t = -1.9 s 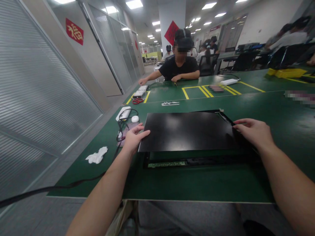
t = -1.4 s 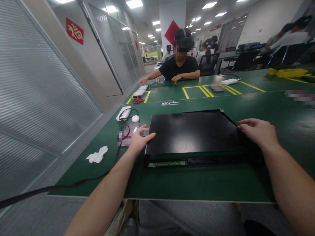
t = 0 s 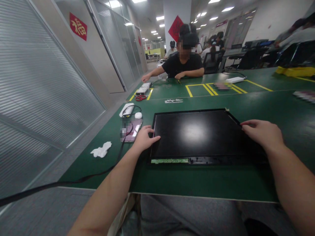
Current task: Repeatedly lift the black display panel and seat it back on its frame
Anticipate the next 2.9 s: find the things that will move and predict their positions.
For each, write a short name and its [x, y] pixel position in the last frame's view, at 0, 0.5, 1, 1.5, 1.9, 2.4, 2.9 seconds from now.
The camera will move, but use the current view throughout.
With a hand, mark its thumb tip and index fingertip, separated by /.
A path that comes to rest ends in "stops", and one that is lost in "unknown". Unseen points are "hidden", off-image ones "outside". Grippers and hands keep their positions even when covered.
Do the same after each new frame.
left hand: [159, 137]/[155, 134] [159, 137]/[155, 134] [159, 137]/[155, 133] [156, 134]/[153, 126] [153, 133]/[154, 131] [155, 129]/[156, 125] [155, 128]/[151, 122]
right hand: [244, 127]/[242, 126] [244, 127]/[242, 127] [243, 127]/[241, 127] [244, 124]/[241, 124] [235, 130]/[235, 126] stops

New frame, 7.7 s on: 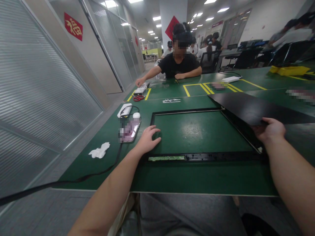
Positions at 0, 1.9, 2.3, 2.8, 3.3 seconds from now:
black display panel: [260, 109] [216, 115] [195, 120] [191, 124] [193, 126]
left hand: [160, 138]/[161, 132] [152, 124]/[155, 123] [148, 126]/[150, 118] [148, 130]/[146, 122] [153, 133]/[149, 125]
right hand: [260, 121]/[267, 117] [265, 118]/[265, 118] [243, 122]/[238, 120] stops

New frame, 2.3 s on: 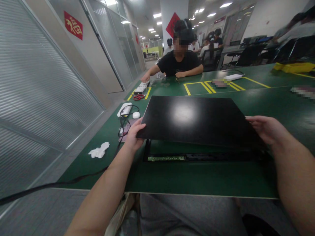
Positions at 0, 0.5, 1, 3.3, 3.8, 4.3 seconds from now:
black display panel: [196, 119] [191, 123] [193, 125] [195, 127] stops
left hand: [147, 125]/[149, 117] [148, 130]/[145, 121] [152, 132]/[148, 124] [158, 131]/[155, 122] [159, 133]/[158, 121] [160, 134]/[158, 121]

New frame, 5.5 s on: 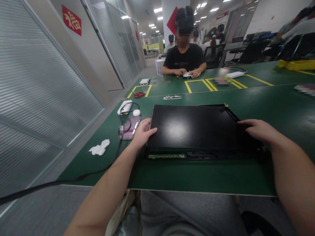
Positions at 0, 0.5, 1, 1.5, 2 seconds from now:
left hand: [158, 129]/[155, 120] [158, 135]/[155, 127] [158, 135]/[155, 128] [158, 136]/[155, 128] [157, 134]/[154, 127]

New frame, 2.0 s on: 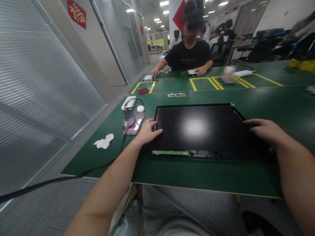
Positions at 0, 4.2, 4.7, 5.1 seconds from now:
black display panel: [202, 127] [202, 127] [202, 127] [193, 124]
left hand: [160, 130]/[158, 123] [156, 123]/[156, 123] [154, 125]/[156, 120] [153, 120]/[151, 116]
right hand: [252, 132]/[242, 124] [243, 125]/[238, 120] [244, 126]/[237, 121] [239, 126]/[233, 121]

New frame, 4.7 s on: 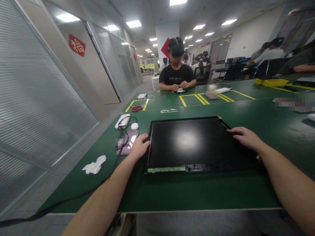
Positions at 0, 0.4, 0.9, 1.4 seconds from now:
left hand: [150, 142]/[151, 136] [148, 137]/[146, 132] [151, 137]/[146, 133] [149, 135]/[149, 133]
right hand: [233, 136]/[227, 132] [228, 136]/[223, 132] stops

